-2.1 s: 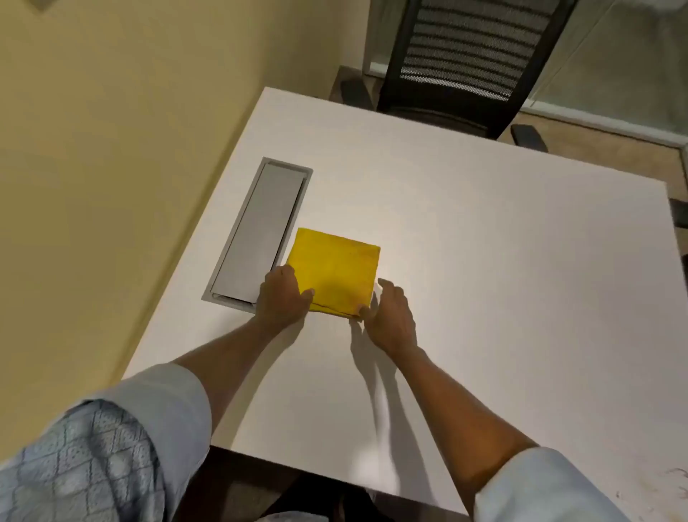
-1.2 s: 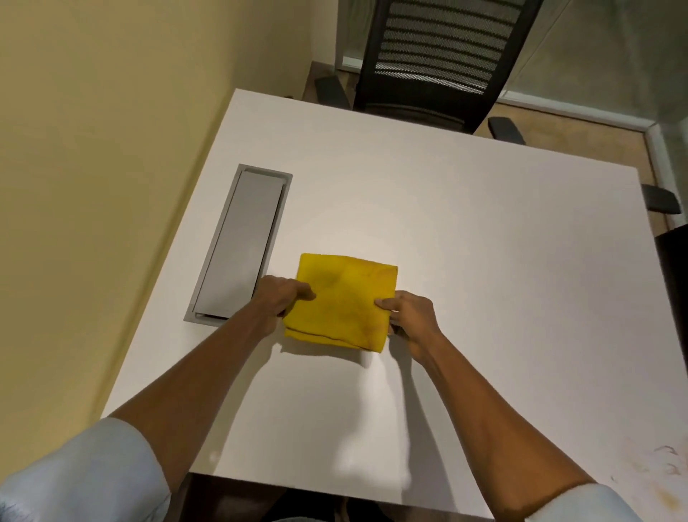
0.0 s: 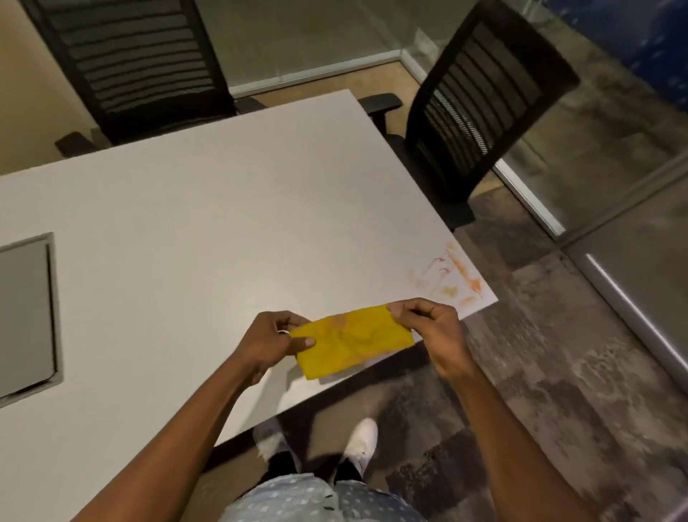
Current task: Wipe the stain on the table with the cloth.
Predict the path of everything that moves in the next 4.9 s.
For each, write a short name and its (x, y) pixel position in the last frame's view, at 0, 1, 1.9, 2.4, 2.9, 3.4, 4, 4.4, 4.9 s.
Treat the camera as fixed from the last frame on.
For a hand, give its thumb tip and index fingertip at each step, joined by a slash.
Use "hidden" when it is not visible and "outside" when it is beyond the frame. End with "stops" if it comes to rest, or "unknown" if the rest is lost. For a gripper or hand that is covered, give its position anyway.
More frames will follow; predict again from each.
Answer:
yellow cloth: (353, 340) (384, 327) (390, 316) (388, 311) (383, 312) (394, 320) (403, 316) (407, 297) (408, 302)
left hand: (312, 344)/(309, 331) (378, 367)/(372, 366) (363, 336)/(354, 289) (359, 342)/(354, 287) (364, 332)/(353, 286) (380, 348)/(357, 286) (382, 347)/(358, 283) (382, 348)/(359, 285) (389, 352)/(360, 285)
right hand: (396, 314)/(391, 308) (376, 333)/(388, 310) (370, 335)/(382, 305) (377, 331)/(378, 299) (373, 336)/(373, 302) (382, 347)/(387, 310) (400, 348)/(395, 307) (403, 328)/(397, 290) (407, 334)/(399, 294)

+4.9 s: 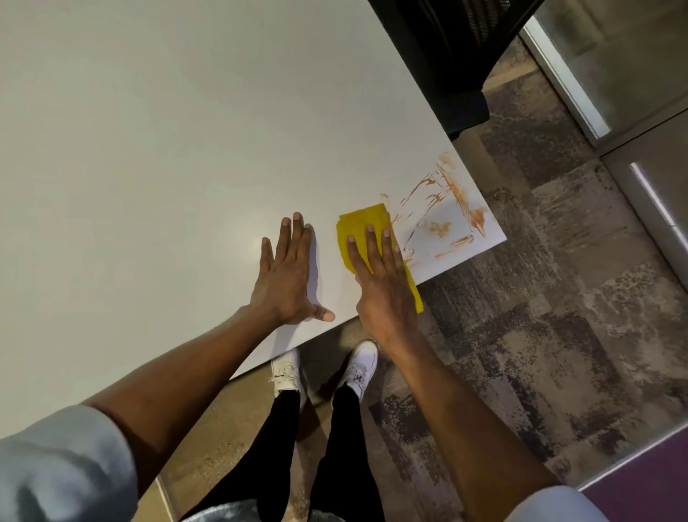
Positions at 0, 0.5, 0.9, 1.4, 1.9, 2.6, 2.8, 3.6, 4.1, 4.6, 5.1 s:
yellow cloth: (372, 248) (389, 237) (390, 262) (388, 270) (394, 271) (419, 232) (413, 246) (398, 256) (391, 230) (406, 189) (412, 154)
left hand: (342, 317)/(303, 225) (342, 316)/(303, 223) (344, 315)/(303, 222) (346, 315)/(302, 222) (359, 301)/(309, 219) (374, 289)/(329, 209) (376, 289)/(329, 210) (376, 287)/(327, 207) (368, 286)/(327, 210) (376, 286)/(328, 208) (377, 284)/(328, 207)
right hand: (371, 291)/(358, 237) (384, 273)/(376, 222) (392, 303)/(380, 248) (391, 313)/(378, 257) (398, 318)/(384, 261) (422, 275)/(409, 221) (414, 290)/(401, 238) (399, 297)/(383, 241) (379, 269)/(379, 211) (389, 214)/(400, 168) (401, 179)/(400, 136)

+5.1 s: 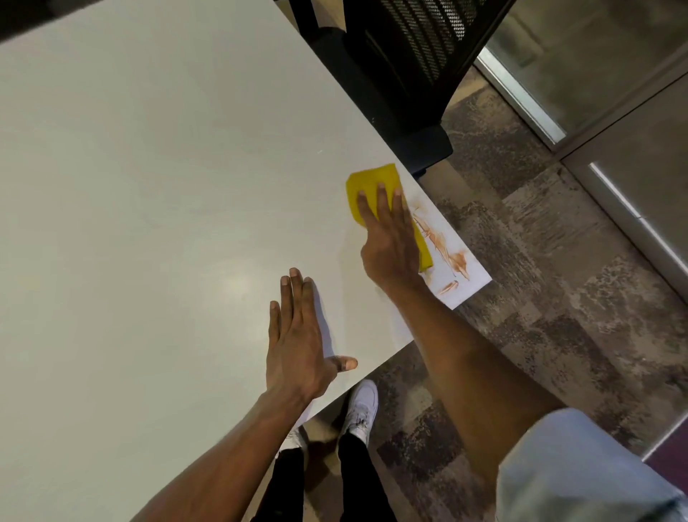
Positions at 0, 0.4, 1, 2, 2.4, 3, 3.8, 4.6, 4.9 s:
yellow cloth: (382, 207) (378, 279) (387, 268) (335, 230) (379, 184) (374, 213) (394, 316) (421, 296) (443, 275)
left hand: (366, 354)/(301, 277) (368, 354)/(302, 277) (372, 354)/(301, 276) (355, 357)/(268, 294) (354, 355)/(267, 292) (358, 353)/(262, 290) (368, 352)/(283, 288) (389, 347)/(306, 270) (390, 346)/(306, 268)
right hand: (375, 233)/(367, 191) (378, 319)/(362, 262) (380, 296)/(380, 249) (352, 265)/(315, 223) (381, 216)/(364, 169) (369, 242)/(362, 193) (418, 359)/(379, 311) (432, 339)/(408, 291) (447, 318)/(432, 265)

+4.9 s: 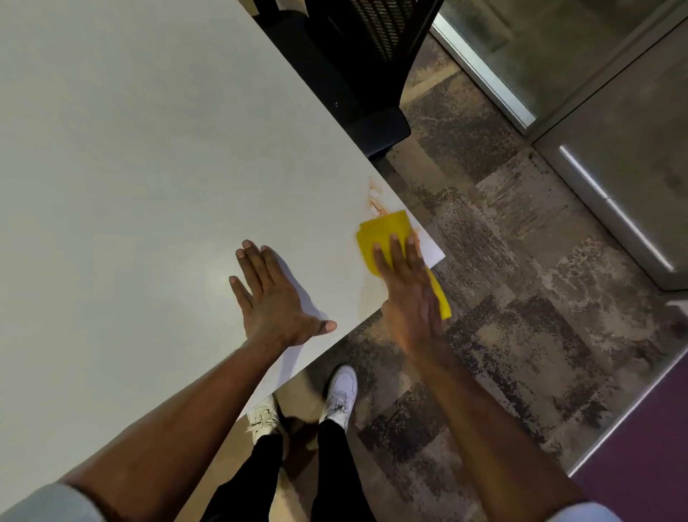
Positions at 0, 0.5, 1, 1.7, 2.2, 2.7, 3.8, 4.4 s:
yellow cloth: (394, 253) (409, 244) (423, 238) (407, 236) (409, 228) (391, 228) (373, 199) (393, 222)
right hand: (400, 295)/(383, 242) (407, 283)/(402, 231) (421, 274)/(415, 224) (413, 281)/(397, 227) (424, 267)/(401, 220) (399, 266)/(376, 216) (381, 229)/(359, 182) (404, 262)/(379, 208)

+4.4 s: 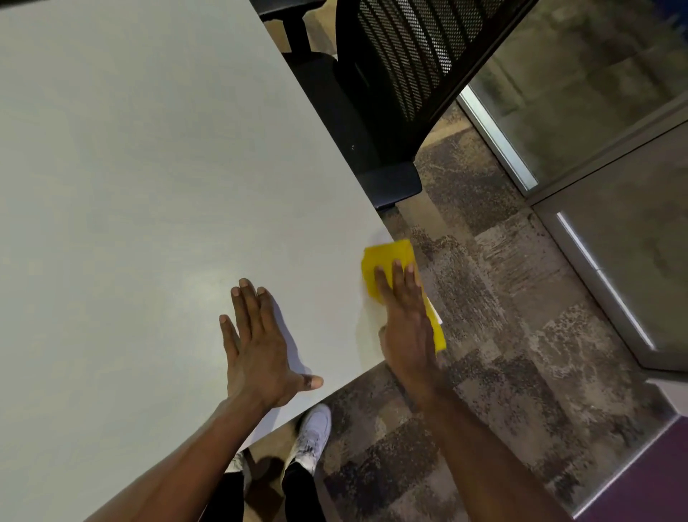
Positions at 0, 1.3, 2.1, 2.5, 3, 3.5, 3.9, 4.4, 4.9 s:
yellow cloth: (396, 282) (402, 298) (394, 249) (407, 316) (410, 310) (348, 328) (323, 300) (289, 247) (353, 241)
left hand: (334, 376)/(254, 290) (334, 381)/(256, 292) (334, 381)/(257, 291) (334, 382)/(257, 291) (305, 418)/(258, 294) (302, 413)/(255, 291) (300, 404)/(252, 287) stops
right hand: (401, 324)/(383, 267) (411, 340)/(391, 285) (400, 279)/(389, 231) (405, 364)/(400, 305) (404, 343)/(409, 293) (365, 374)/(335, 321) (335, 338)/(304, 293) (297, 275)/(269, 244) (352, 268)/(343, 221)

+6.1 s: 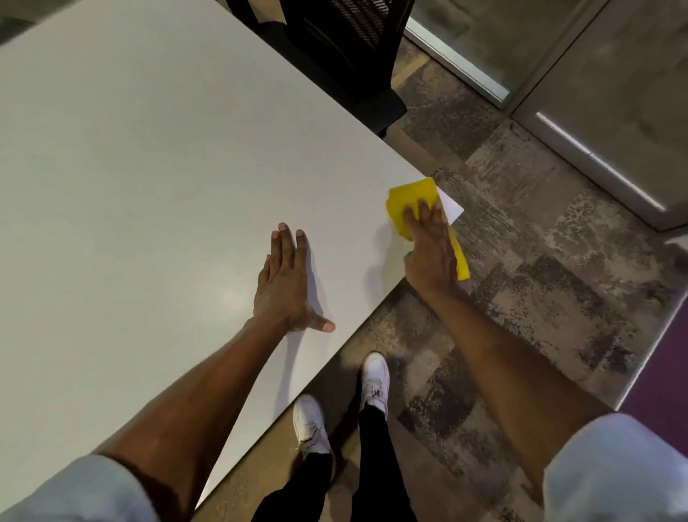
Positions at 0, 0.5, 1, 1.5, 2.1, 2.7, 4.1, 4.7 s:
yellow cloth: (421, 217) (366, 302) (360, 328) (391, 304) (429, 278) (430, 274) (449, 238) (457, 255)
left hand: (341, 325)/(294, 228) (330, 328)/(296, 229) (329, 328)/(299, 229) (364, 266)/(340, 224) (406, 247)/(371, 196) (406, 247)/(372, 194) (407, 248)/(373, 196) (413, 250)/(371, 198)
right hand: (423, 255)/(414, 208) (364, 343)/(365, 292) (356, 347)/(377, 312) (388, 301)/(414, 278) (430, 286)/(432, 263) (427, 282)/(431, 262) (442, 252)/(459, 229) (471, 262)/(451, 244)

